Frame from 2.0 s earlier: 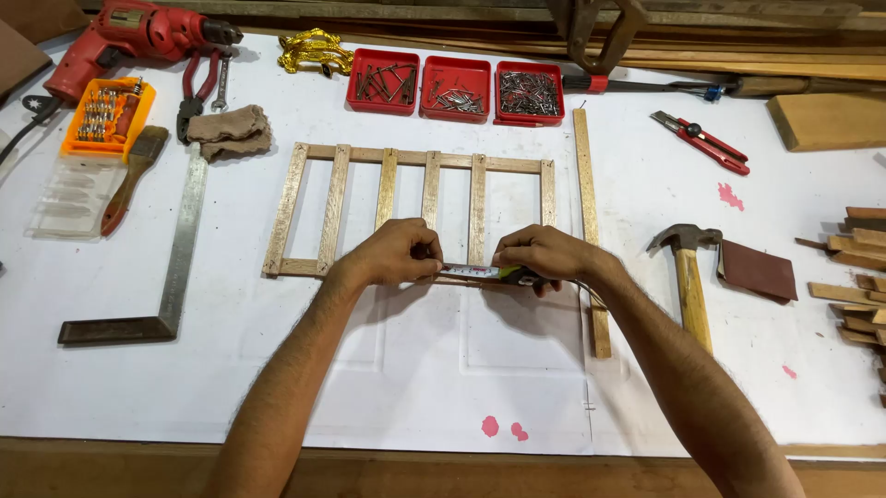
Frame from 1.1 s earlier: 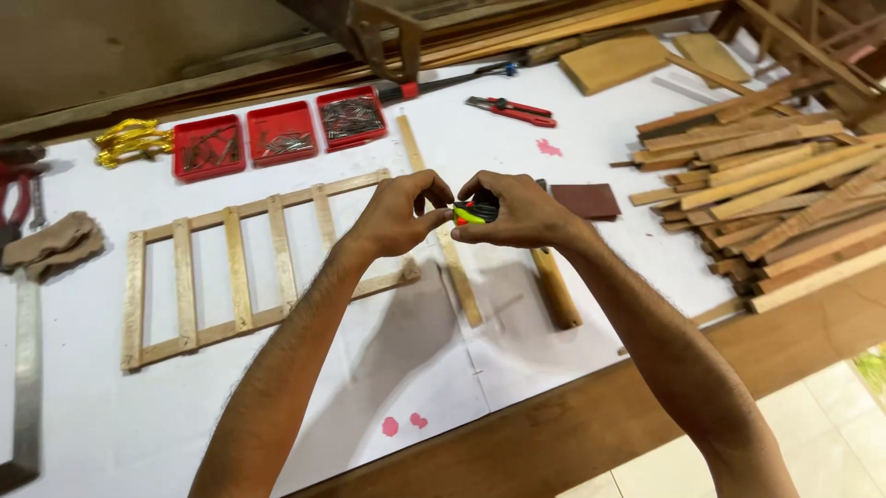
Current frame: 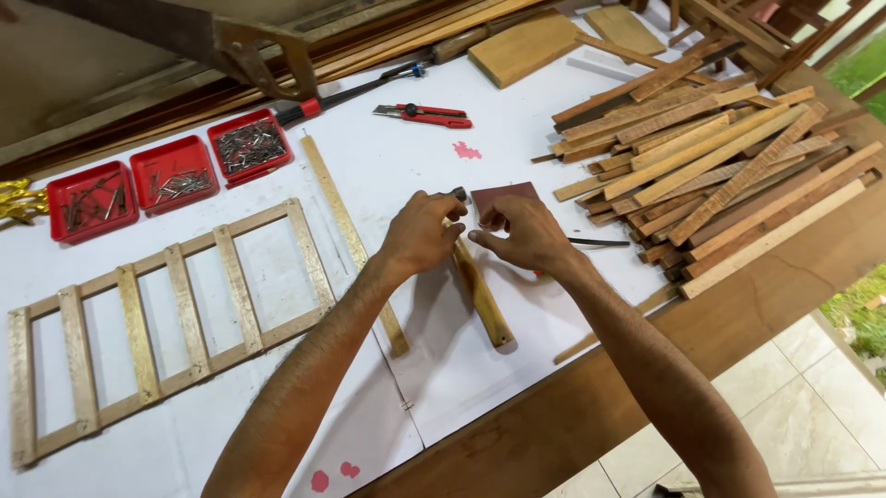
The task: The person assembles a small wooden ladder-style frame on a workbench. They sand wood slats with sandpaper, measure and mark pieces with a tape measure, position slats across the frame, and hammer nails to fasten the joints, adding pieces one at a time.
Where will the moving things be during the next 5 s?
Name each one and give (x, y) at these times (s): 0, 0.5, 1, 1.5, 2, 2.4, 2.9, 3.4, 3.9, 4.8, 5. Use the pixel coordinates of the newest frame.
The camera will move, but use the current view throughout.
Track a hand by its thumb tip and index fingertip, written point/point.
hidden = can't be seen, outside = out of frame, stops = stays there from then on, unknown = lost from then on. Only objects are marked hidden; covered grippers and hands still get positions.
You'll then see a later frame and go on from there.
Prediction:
claw hammer with wooden handle: (473, 279) (459, 269) (455, 248) (325, 311) (324, 332) (372, 275) (478, 266) (479, 288) stops
folded maroon sandpaper: (504, 199) (504, 199) (504, 199) (504, 199) (504, 199) (504, 199) (504, 199) (504, 199) (504, 205) (361, 205) (282, 235)
left hand: (461, 229)/(460, 214) (318, 245)/(313, 236) (221, 299)/(214, 284) (241, 333)/(239, 306) (227, 326)/(241, 309) (277, 281)/(282, 262) (407, 271)/(408, 251) (444, 241)/(440, 219) (485, 228)/(473, 195) (340, 204)/(340, 194) (251, 241)/(250, 230)
right hand: (472, 238)/(489, 224) (432, 256)/(449, 216) (408, 235)/(426, 209) (275, 323)/(278, 314) (279, 348)/(279, 339) (337, 292)/(342, 266) (448, 259)/(463, 245) (474, 234)/(486, 224) (511, 229)/(519, 173) (373, 221)/(359, 208) (298, 247)/(280, 231)

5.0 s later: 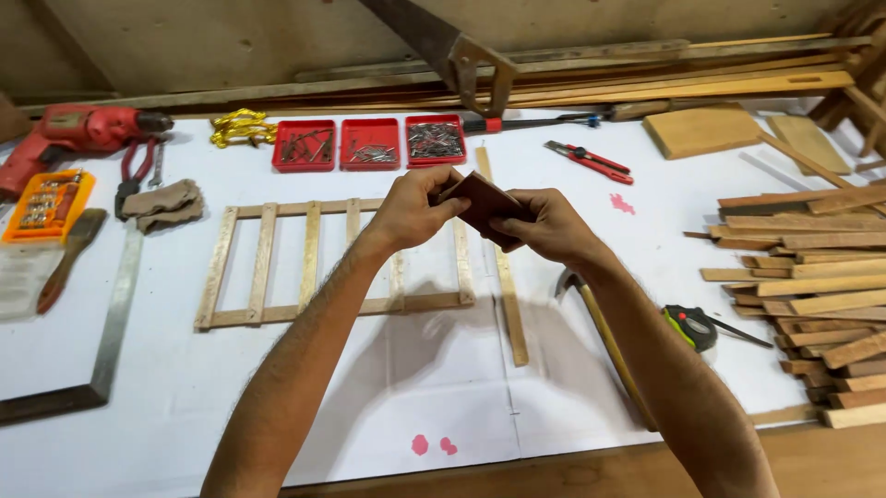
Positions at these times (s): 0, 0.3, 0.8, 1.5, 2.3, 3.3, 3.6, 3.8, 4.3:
folded maroon sandpaper: (487, 209) (411, 249) (407, 267) (402, 246) (407, 262) (406, 272) (401, 243) (399, 226) (407, 289)
left hand: (468, 205)/(468, 196) (398, 264)/(398, 235) (384, 285)/(394, 267) (385, 269)/(392, 248) (392, 287)/(399, 264) (392, 295)/(396, 275) (384, 265)/(391, 245) (382, 248)/(391, 227) (391, 312)/(395, 293)
right hand: (496, 223)/(482, 206) (436, 257)/(418, 240) (425, 289)/(409, 257) (416, 265)/(405, 238) (422, 288)/(415, 255) (422, 300)/(412, 264) (421, 265)/(407, 237) (419, 247)/(406, 221) (431, 311)/(414, 281)

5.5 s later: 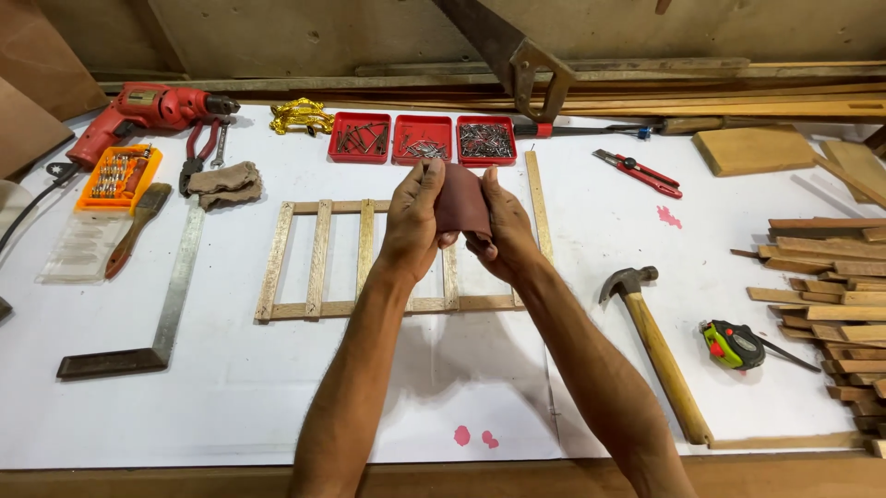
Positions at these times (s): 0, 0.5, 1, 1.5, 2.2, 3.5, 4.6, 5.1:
folded maroon sandpaper: (462, 203) (474, 204) (459, 225) (458, 218) (448, 255) (447, 232) (448, 251) (454, 289)
wooden ladder-style frame: (393, 259) (393, 259) (393, 259) (393, 259) (393, 259) (393, 259) (391, 232) (399, 260)
left hand: (433, 160)/(453, 178) (442, 168)/(457, 189) (441, 200)/(431, 200) (450, 227)/(452, 211) (446, 279)/(447, 256) (442, 255)/(448, 233) (441, 272)/(447, 251) (442, 318)/(450, 291)
right hand: (497, 168)/(459, 196) (516, 167)/(481, 197) (474, 202)/(470, 217) (469, 232)/(462, 217) (475, 276)/(464, 255) (470, 253)/(464, 237) (477, 270)/(471, 256) (480, 317)/(472, 298)

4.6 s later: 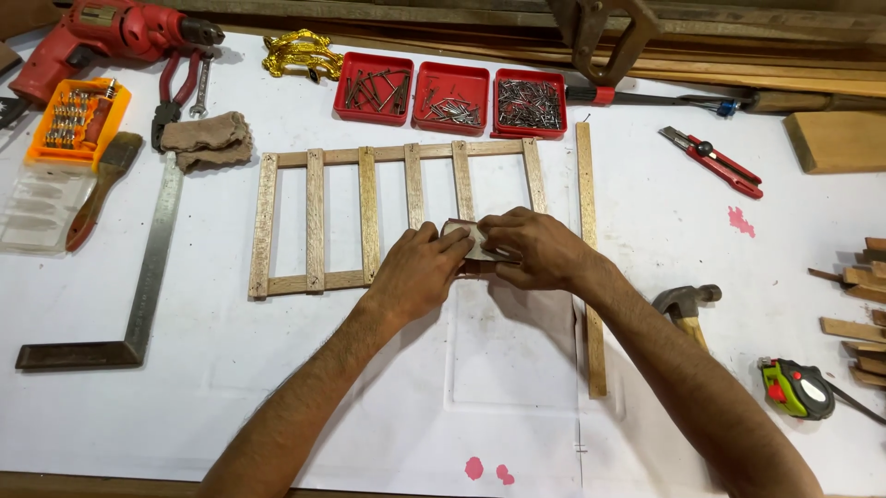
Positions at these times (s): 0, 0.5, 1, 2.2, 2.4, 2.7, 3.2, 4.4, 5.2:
folded maroon sandpaper: (468, 241) (472, 291) (471, 226) (475, 224) (474, 266) (479, 261) (477, 255) (248, 224) (213, 195)
wooden ladder-style frame: (399, 217) (408, 253) stops
left hand: (458, 267)/(467, 241) (456, 327)/(468, 293) (453, 259)/(467, 229) (456, 256)/(473, 225) (457, 295)/(470, 266) (457, 293)/(474, 261) (462, 288)/(472, 259) (226, 230)/(200, 218) (204, 209)/(177, 183)
right hand: (501, 268)/(494, 248) (501, 328)/(494, 304) (497, 256)/(486, 234) (504, 255)/(496, 234) (498, 295)/(494, 271) (508, 290)/(499, 269) (510, 281)/(498, 264) (277, 216)/(286, 175) (232, 178)/(221, 156)

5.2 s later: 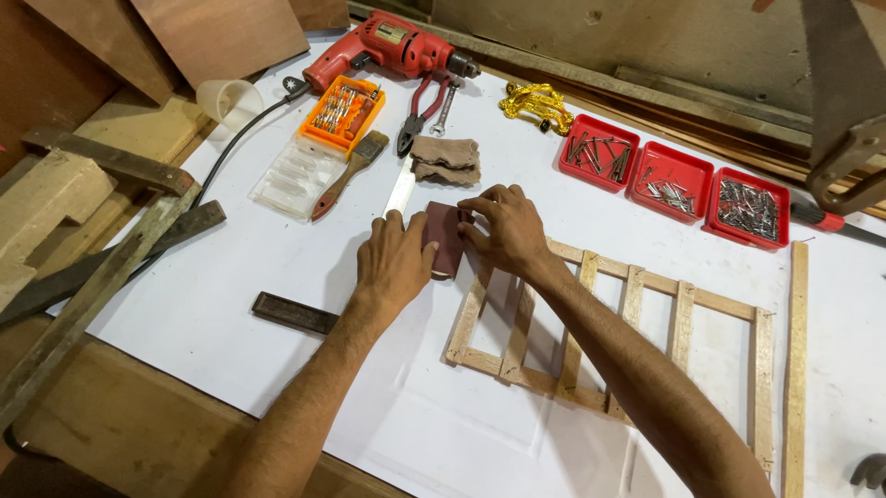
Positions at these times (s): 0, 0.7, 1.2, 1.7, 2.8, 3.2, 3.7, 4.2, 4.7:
left hand: (433, 249)/(418, 219) (648, 325)/(654, 289) (683, 395)/(685, 362) (679, 405)/(673, 371) (671, 401)/(675, 362) (669, 402)/(673, 363) (723, 302)/(717, 284) (725, 235)/(723, 221) (728, 227)/(732, 218)
right hand: (464, 229)/(463, 207) (698, 314)/(699, 296) (761, 392)/(765, 368) (732, 411)/(757, 375) (676, 385)/(686, 367) (680, 388)/(686, 368) (752, 312)/(755, 310) (749, 243)/(749, 243) (746, 235)/(747, 236)

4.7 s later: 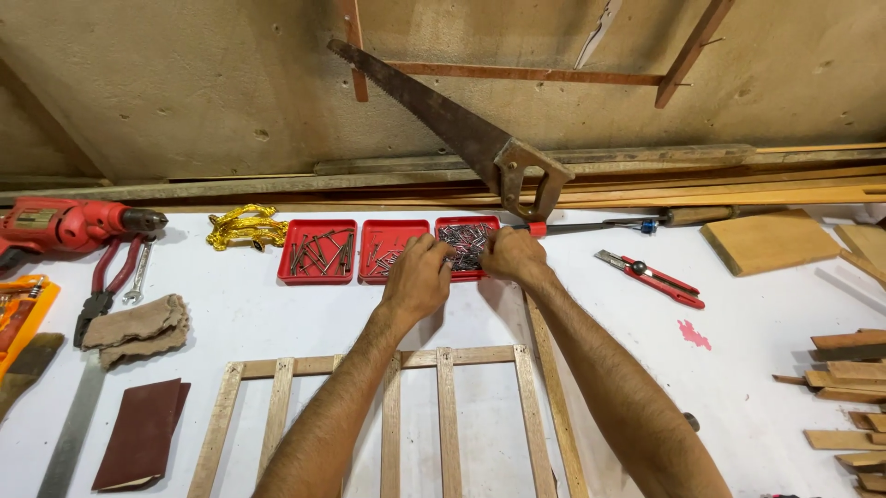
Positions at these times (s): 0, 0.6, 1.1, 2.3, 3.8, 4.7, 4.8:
claw hammer with wooden handle: (689, 422) (689, 422) (689, 422) outside (549, 417) (540, 379) (538, 375)
small metal nail: hidden (491, 246) (556, 354) (699, 422) (350, 421) (353, 388) (353, 385)
left hand: (448, 264)/(450, 254) (461, 268)/(466, 250) (556, 367)/(562, 342) (694, 424)/(695, 422) (347, 428)/(343, 421) (351, 398)/(347, 389) (351, 394)/(346, 386)
right hand: (487, 256)/(490, 255) (499, 247)/(495, 244) (579, 355)/(558, 319) (694, 464)/(718, 441) (505, 397)/(522, 367) (508, 362)/(520, 342) (507, 357)/(519, 337)

